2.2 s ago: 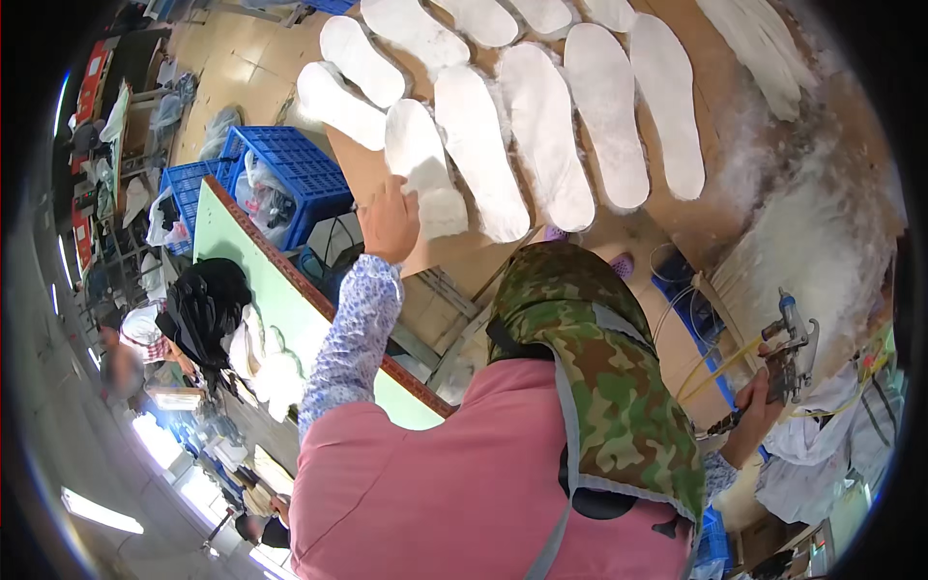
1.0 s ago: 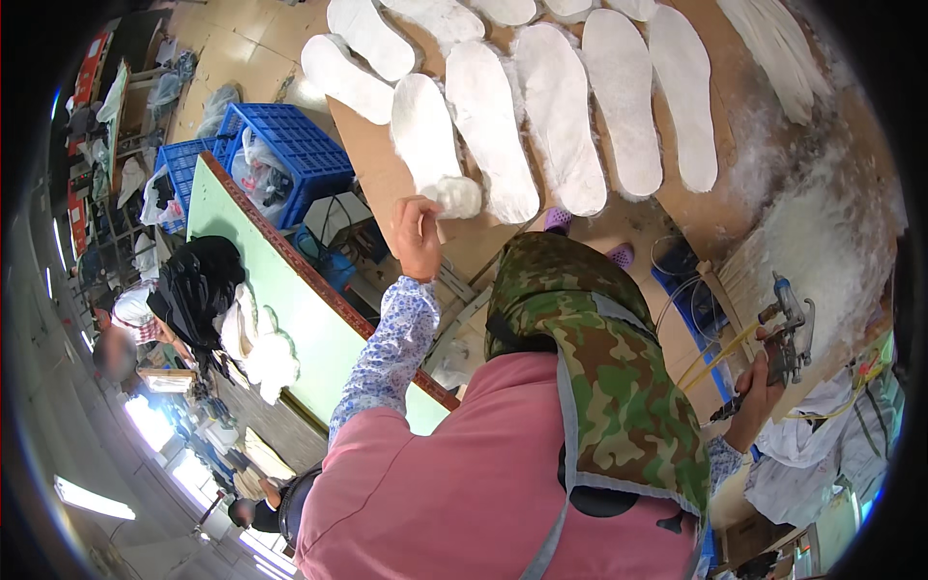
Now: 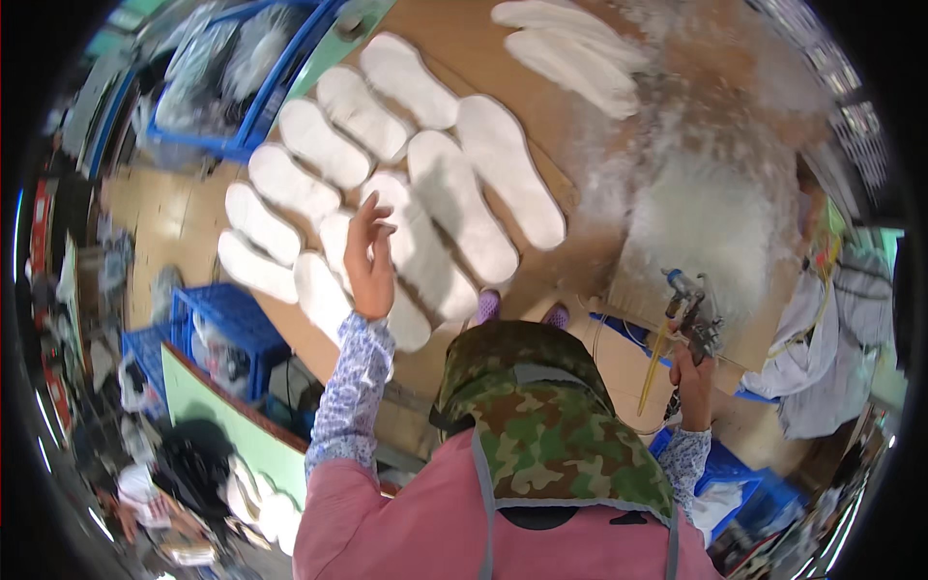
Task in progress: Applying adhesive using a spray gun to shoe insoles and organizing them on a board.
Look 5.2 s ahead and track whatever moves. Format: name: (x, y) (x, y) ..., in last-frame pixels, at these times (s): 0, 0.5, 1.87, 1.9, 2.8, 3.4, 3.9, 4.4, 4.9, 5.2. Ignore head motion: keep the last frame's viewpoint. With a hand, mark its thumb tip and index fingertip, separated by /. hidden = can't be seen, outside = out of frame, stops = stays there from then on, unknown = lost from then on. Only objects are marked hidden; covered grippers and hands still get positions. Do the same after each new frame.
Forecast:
metal spray gun: (695, 315) (729, 335) (748, 365) (747, 364) (755, 344) (776, 336) (767, 322) (774, 323) (768, 329) (762, 332)
white fleece insole: hidden (545, 31) (705, 261) (704, 260) (702, 260) (691, 265) stops
left hand: (380, 230)/(376, 199) (495, 39)/(496, 27) (664, 285)/(688, 266) (660, 291)/(684, 269) (657, 307)/(673, 296) (730, 290)/(748, 276) (720, 293)/(736, 272) (717, 294)/(737, 274) unknown
right hand: (680, 345)/(678, 331) (711, 362)/(719, 342) (735, 386)/(739, 368) (734, 384)/(738, 367) (746, 370)/(750, 353) (762, 358)/(764, 342) (756, 343)/(758, 330) (763, 341)/(769, 328) (758, 350)/(762, 338) (750, 353)/(754, 343)

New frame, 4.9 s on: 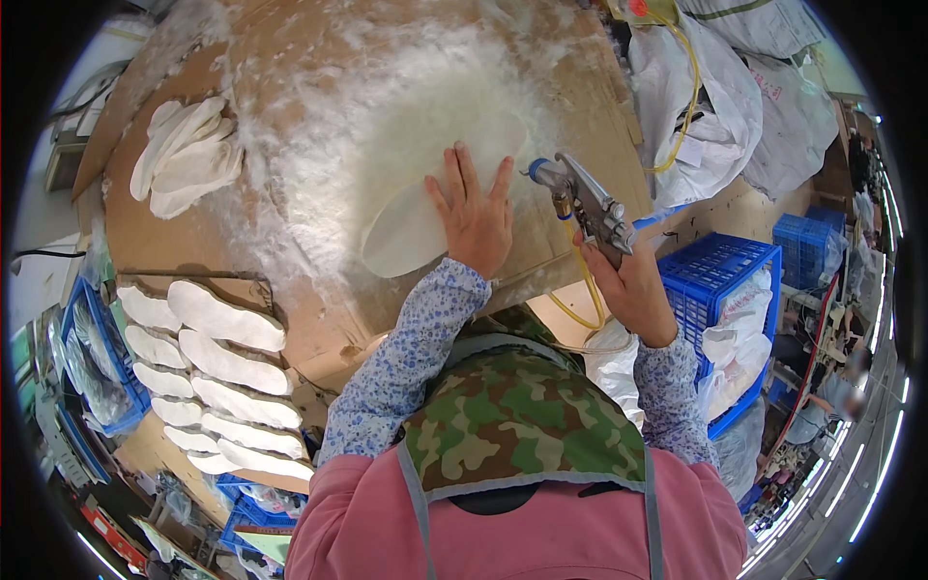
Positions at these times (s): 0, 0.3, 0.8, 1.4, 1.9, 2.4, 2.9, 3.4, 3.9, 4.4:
metal spray gun: (590, 203) (581, 218) (582, 233) (513, 290) (479, 317) (552, 275) (504, 288) (621, 203) (642, 113) (602, 92)
white fleece insole: (438, 199) (437, 198) (449, 184) (443, 190) (443, 190) (443, 190) (443, 190) (432, 181) (407, 276) outside
right hand: (590, 247)/(590, 222) (577, 264)/(580, 240) (574, 283)/(579, 256) (527, 330)/(527, 301) (501, 351)/(493, 319) (559, 317)/(560, 287) (525, 327)/(522, 295) (614, 257)/(609, 248) (658, 137)/(643, 128) (630, 137)/(621, 125)

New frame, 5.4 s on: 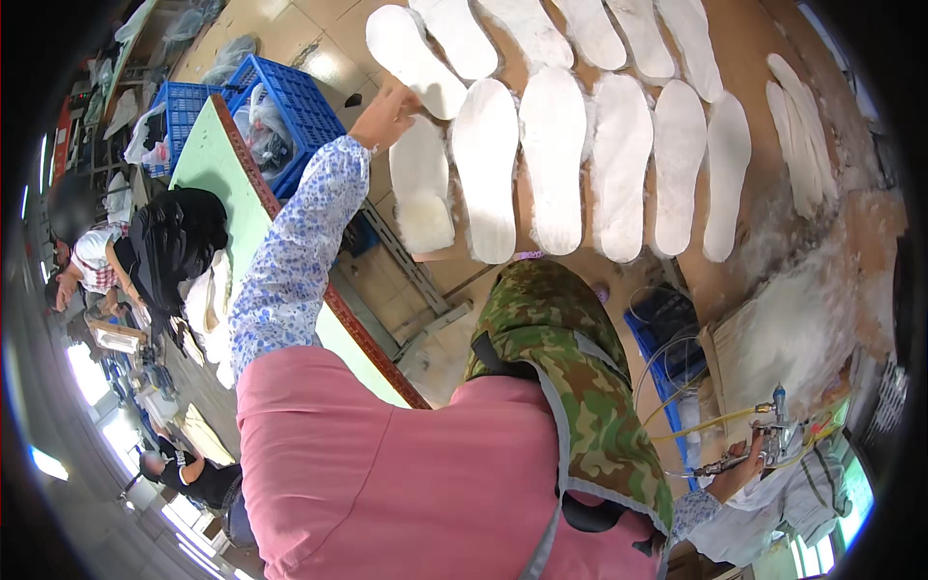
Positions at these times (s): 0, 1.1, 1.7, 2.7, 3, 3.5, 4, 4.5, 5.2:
white fleece insole: (486, 167) (486, 167) (486, 167) (486, 167) (486, 167) (486, 167) (486, 167) (486, 167) (462, 198)
white fleece insole: (420, 186) (366, 187) (395, 185) (404, 195) (402, 200) (402, 209) (410, 221) (396, 223) (401, 238)
brown cardboard sheet: (587, 87) (587, 87) (587, 87) (587, 87) (587, 87) (587, 87) (587, 87) (587, 87) (544, 83)
left hand: (405, 114)/(410, 100) (342, 279)/(336, 265) (378, 273)/(372, 255) (394, 253)/(378, 226) (400, 249)/(380, 219) (388, 285)/(397, 269) (402, 289)/(398, 280) (390, 269)/(382, 255) (377, 259)/(378, 213)
right hand: (762, 438)/(758, 433) (757, 434)/(747, 439) (604, 285)/(602, 271) (438, 243)/(432, 229) (436, 198)/(428, 189) (433, 177)/(426, 173) (427, 173)/(424, 167) (438, 182)/(436, 177) (641, 268)/(633, 252)

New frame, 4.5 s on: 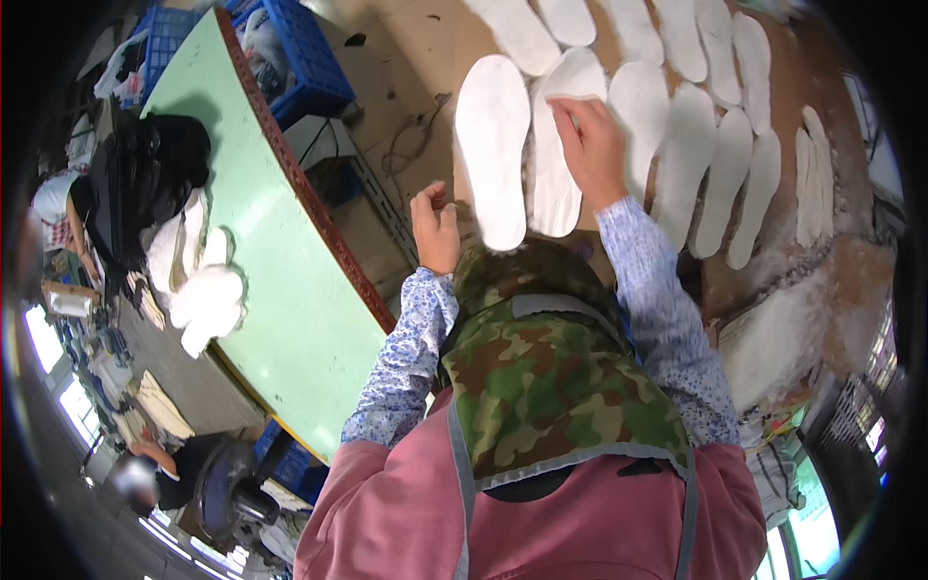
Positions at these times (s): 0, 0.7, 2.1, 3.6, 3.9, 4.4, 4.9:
white fleece insole: (560, 145) (551, 148) (666, 389) (607, 501) (612, 496) (601, 499) (601, 495)
white fleece insole: (494, 149) (486, 168) (623, 438) (642, 496) (648, 490) (632, 490) (637, 476)
brown cardboard sheet: (638, 65) (630, 67) (568, 280) (518, 529) (511, 525) (534, 536) (555, 546)
left hand: (446, 205)/(439, 188) (442, 189)/(449, 140) (634, 472)/(597, 478) (662, 482)/(641, 489) (667, 481)/(644, 487) (651, 480)/(629, 488) (656, 467)/(638, 478)
right hand: (559, 119)/(555, 113) (683, 246)/(679, 230) (771, 155)/(748, 143) (548, 456)/(534, 456) (550, 452)/(535, 453) (548, 458)/(530, 456) (498, 466)/(497, 466)

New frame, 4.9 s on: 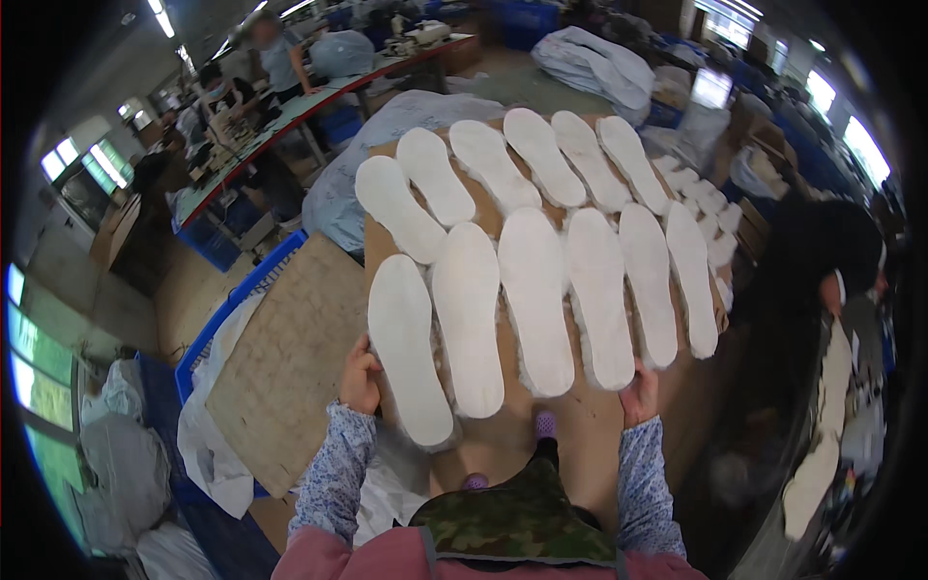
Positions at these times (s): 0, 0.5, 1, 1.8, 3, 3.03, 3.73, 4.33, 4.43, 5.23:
white fleece insole: (468, 319) (478, 280) (461, 247) (469, 238) hidden hidden hidden hidden hidden hidden
white fleece insole: (407, 348) (431, 314) (418, 275) (431, 268) hidden hidden hidden hidden hidden hidden
brown cardboard sheet: (534, 232) (531, 212) (490, 196) (487, 205) hidden hidden hidden hidden hidden hidden
plywood board: (287, 362) (287, 362) (287, 362) (287, 362) outside outside outside outside outside outside
left hand: (376, 365)/(383, 327) (417, 343)/(407, 307) (400, 304)/(381, 276) (453, 526)/(450, 520) outside outside outside outside outside outside
right hand: (631, 359)/(620, 346) (604, 256)/(597, 253) (593, 221)/(586, 215) (530, 344)/(511, 343) (383, 503)/(367, 493) (376, 518)/(359, 509) outside outside outside outside

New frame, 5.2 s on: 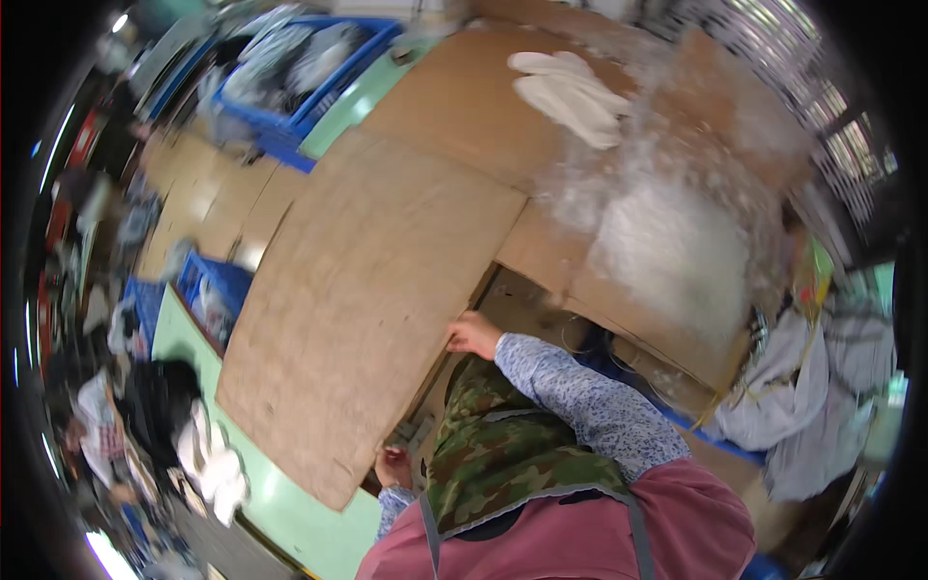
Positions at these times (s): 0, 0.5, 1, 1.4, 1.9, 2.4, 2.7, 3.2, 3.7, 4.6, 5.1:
plywood board: (362, 304) (410, 233) stops
white fleece insole: (566, 72) (566, 72) (566, 72) (566, 72) (566, 72) (566, 72) (566, 72) (566, 72) (558, 80) (700, 161) (673, 281)
left hand: (376, 445)/(386, 448) (534, 252)/(532, 226) (570, 186)/(578, 158) (556, 178)/(559, 159) (393, 85)/(395, 70) (389, 71)/(387, 65) (385, 69)/(386, 59) (398, 48)/(390, 43) (505, 58)/(507, 51) (674, 99)/(677, 80) (628, 249)/(630, 231)
right hand: (444, 325)/(442, 325) (568, 327)/(564, 327) (608, 206)/(610, 198) (602, 174)/(604, 177) (581, 211)/(585, 211) (575, 229)/(575, 220) (578, 222)/(577, 213) (581, 219)/(582, 214) (563, 77)/(562, 76) (728, 201)/(717, 188) (730, 314)/(735, 311)

